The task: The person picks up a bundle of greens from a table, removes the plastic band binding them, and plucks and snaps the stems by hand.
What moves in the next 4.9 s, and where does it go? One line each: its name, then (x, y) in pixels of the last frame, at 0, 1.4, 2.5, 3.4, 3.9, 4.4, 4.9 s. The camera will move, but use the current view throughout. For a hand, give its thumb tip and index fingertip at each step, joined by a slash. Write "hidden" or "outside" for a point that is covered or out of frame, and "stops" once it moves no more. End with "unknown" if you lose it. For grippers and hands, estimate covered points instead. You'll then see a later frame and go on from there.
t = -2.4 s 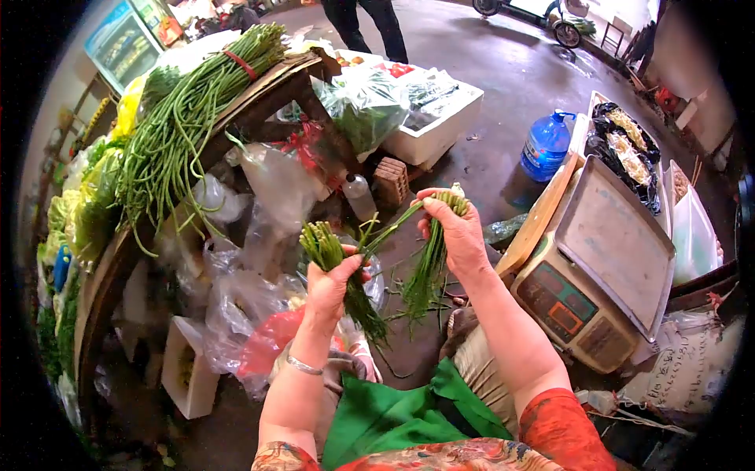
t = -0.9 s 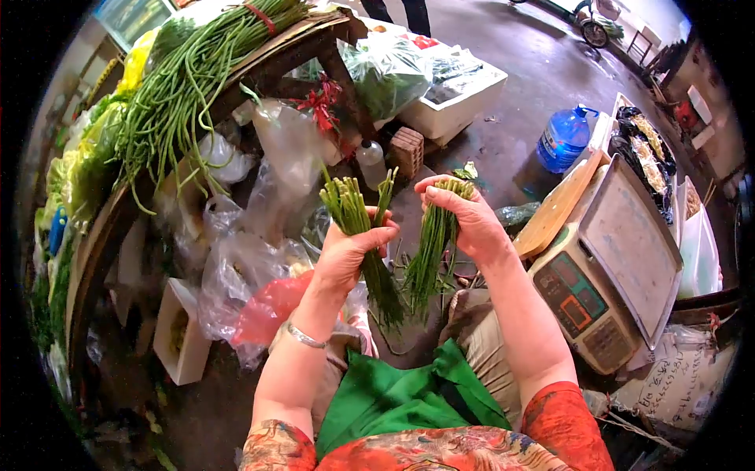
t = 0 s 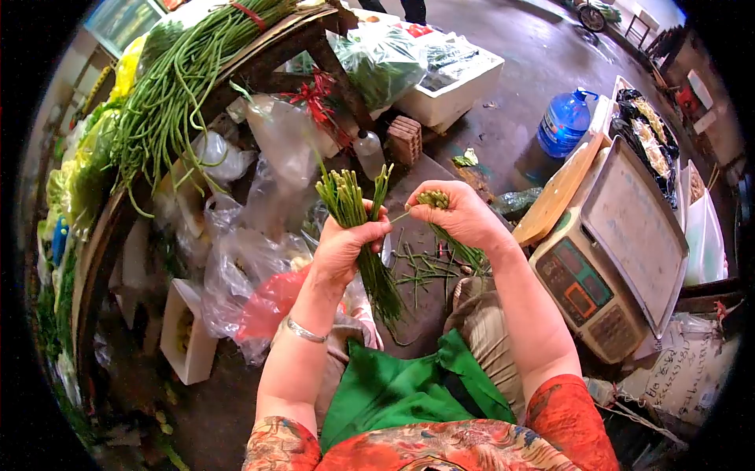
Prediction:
bunch of green stems: (363, 243) (376, 253) (370, 248) stops
bunch of trimmed green stems: (453, 230) (454, 229) (437, 229) (448, 229) (433, 229) (449, 230) (445, 228)
left hand: (387, 226)/(380, 210) (403, 238)/(401, 226) (392, 229)/(390, 222) (392, 231)/(392, 220) (386, 239)/(393, 223) (387, 242)/(402, 209) (387, 225)/(393, 207)
right hand: (413, 212)/(413, 209) (422, 209)/(409, 198) (416, 182)/(414, 190) (423, 183)/(417, 183) (422, 180)/(416, 182) (413, 197)/(412, 198) (410, 190)/(411, 188)

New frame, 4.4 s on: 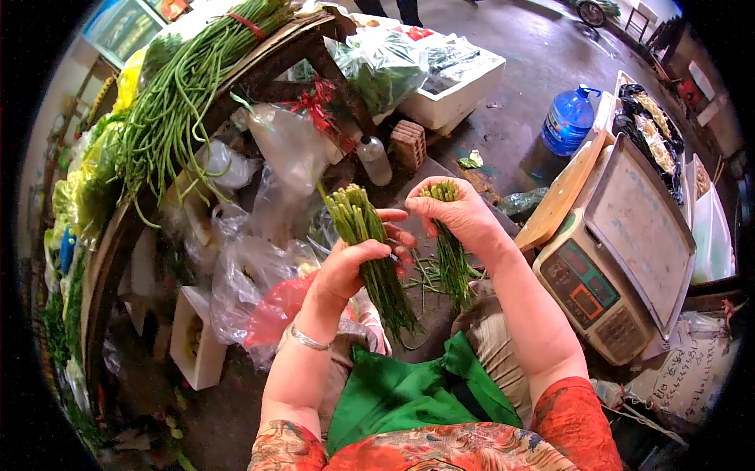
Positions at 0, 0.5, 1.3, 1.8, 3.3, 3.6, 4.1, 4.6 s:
bunch of green stems: (373, 257) (370, 253) (362, 246) (359, 244) (360, 250) (366, 257) (368, 255) (363, 252)
bunch of trimmed green stems: (449, 237) (445, 234) (452, 226) (447, 226) (464, 224) (443, 235) stops
left hand: (387, 249)/(403, 216) (387, 233)/(393, 214) (386, 232)/(381, 221) (382, 231)/(377, 220) (372, 222)/(375, 219) (389, 242)/(393, 233) (384, 233)/(389, 218) (379, 227)/(381, 217)
right hand: (412, 204)/(412, 205) (410, 197)/(411, 195) (427, 178)/(427, 181) (416, 199)/(413, 184) (427, 185)/(434, 175) (406, 209)/(405, 202) (414, 199)/(414, 201) (408, 208)/(410, 211)

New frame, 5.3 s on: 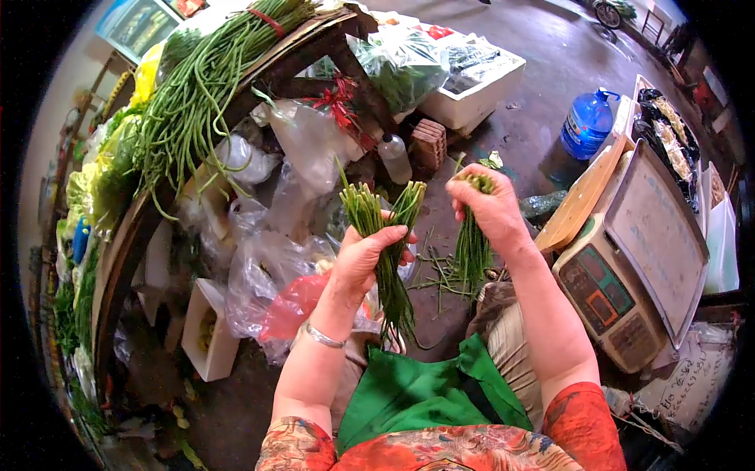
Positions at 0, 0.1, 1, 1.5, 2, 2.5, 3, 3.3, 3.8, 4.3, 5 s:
bunch of green stems: (383, 251) (381, 251) (375, 240) (375, 252) (399, 252) (399, 252) (389, 242) (400, 256) (402, 255) (399, 255) (396, 266)
bunch of trimmed green stems: (474, 228) (479, 222) (480, 228) (483, 240) (460, 241) (463, 241) (453, 230) (457, 239) (442, 252) (432, 246) (489, 238)
left hand: (400, 227)/(396, 218) (398, 227)/(395, 220) (401, 229)/(400, 221) (382, 218)/(376, 210) (414, 226)/(414, 217) (407, 220)/(409, 213) (400, 216)/(405, 208) (407, 223)/(404, 216) (424, 232)/(426, 223) (422, 239)/(422, 226) (419, 249)/(419, 239)
right hand: (451, 184)/(453, 190) (464, 171)/(466, 177) (453, 190)/(459, 193) (442, 220)/(451, 214) (431, 204)/(431, 199) (437, 199)/(434, 198) (434, 196)/(434, 192) (429, 200)/(424, 187) (423, 211)/(423, 210) (421, 205)/(423, 209) (496, 170)/(498, 177)

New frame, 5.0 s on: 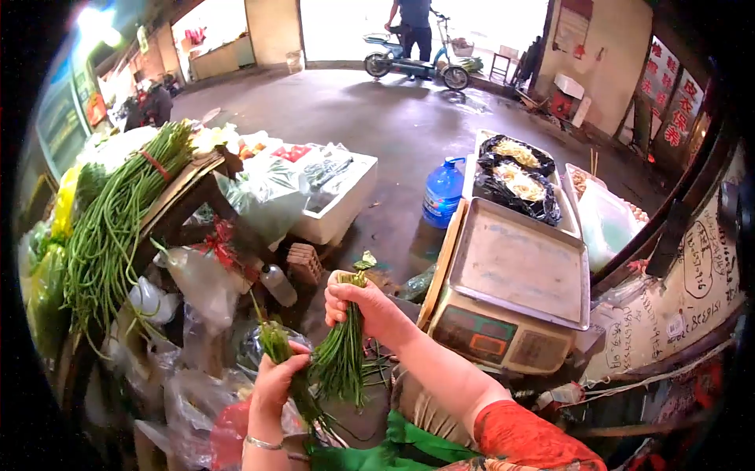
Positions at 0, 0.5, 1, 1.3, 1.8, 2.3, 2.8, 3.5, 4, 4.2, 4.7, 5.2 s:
bunch of green stems: (293, 374) (284, 369) (293, 368) (283, 360) (283, 362) (284, 360) (282, 361) (277, 363) (282, 361) stops
bunch of trimmed green stems: (344, 336) (345, 348) (334, 349) (333, 341) (330, 344) (326, 346) (333, 345) (343, 343) (327, 344) (326, 341) (328, 342) (325, 351)
left hand: (304, 358)/(303, 350) (293, 348)/(293, 344) (299, 352)/(301, 340) (287, 341)/(291, 331) (288, 343)/(289, 333) (290, 344)/(288, 332) (289, 344)/(284, 329) (290, 347)/(281, 336) (291, 346)/(285, 330) (292, 344)/(288, 332) (301, 348)/(300, 337) (306, 348)/(304, 337)
right hand: (333, 287)/(338, 291) (302, 330)/(305, 322) (299, 336)/(300, 331) (304, 317)/(304, 313) (304, 316)/(304, 316) (299, 319)/(300, 320) (300, 327)/(307, 330) (311, 329)/(315, 331) (299, 328)/(295, 322) (303, 318)/(305, 319) (301, 329)/(301, 324) (303, 338)/(302, 326)

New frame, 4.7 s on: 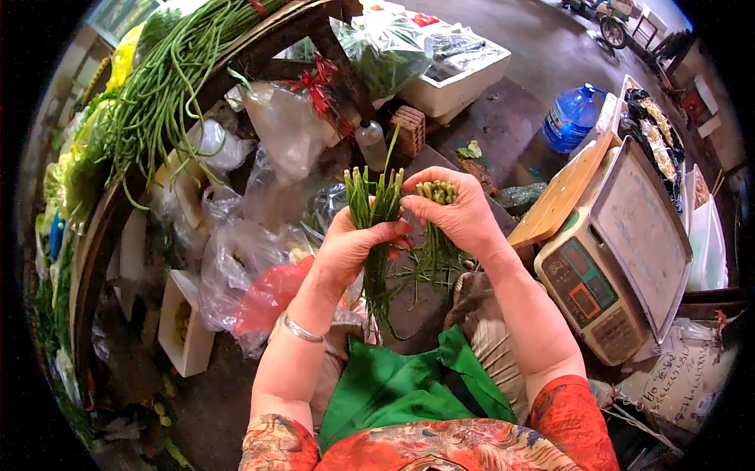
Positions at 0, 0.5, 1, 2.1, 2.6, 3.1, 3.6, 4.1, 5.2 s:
bunch of green stems: (375, 239) (371, 236) (352, 251) (380, 123) (399, 59) (415, 90) (401, 205) (379, 247) (386, 222)
bunch of trimmed green stems: (438, 228) (426, 238) (437, 252) (475, 231) (479, 225) (477, 225) (482, 237) (461, 262) (479, 221)
left hand: (398, 224)/(400, 210) (402, 226)/(404, 212) (384, 235)/(385, 222) (409, 86)/(407, 90) (432, 22)/(426, 28) (444, 62)/(440, 66) (413, 164)/(407, 161) (397, 213)/(384, 199) (406, 201)/(397, 187)
right hand: (409, 200)/(409, 194) (404, 213)/(408, 197) (402, 224)/(396, 215) (409, 211)/(410, 198) (415, 203)/(417, 193) (414, 200)/(417, 186) (425, 202)/(430, 191) (441, 191)/(435, 180) (461, 169)/(455, 165)

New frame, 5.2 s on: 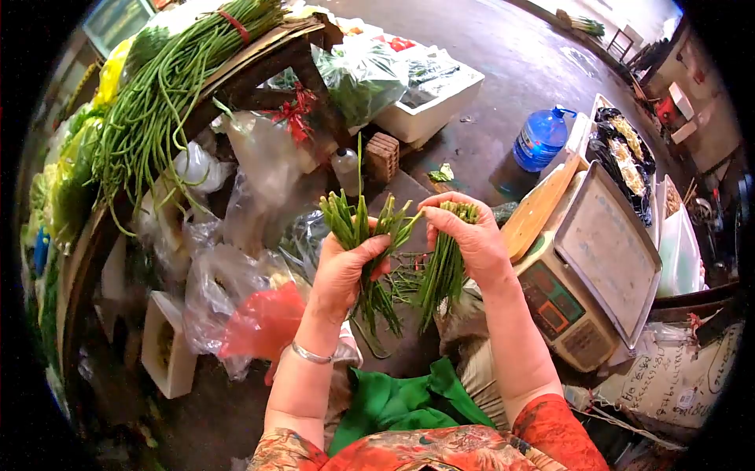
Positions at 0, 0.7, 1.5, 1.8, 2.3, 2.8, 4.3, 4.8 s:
bunch of green stems: (366, 257) (353, 252) (356, 253) (358, 254) (358, 253) (351, 252) (356, 256) (363, 259)
bunch of trimmed green stems: (448, 256) (436, 254) (427, 245) (432, 254) (435, 259) (439, 250) (437, 255) (421, 257)
right hand: (432, 210)/(427, 205) (424, 207)/(423, 206) (422, 204)/(424, 205) (412, 215)/(411, 208) (418, 213)/(419, 213) (440, 191)/(438, 193) (415, 219)/(418, 220) (400, 227)/(399, 218)

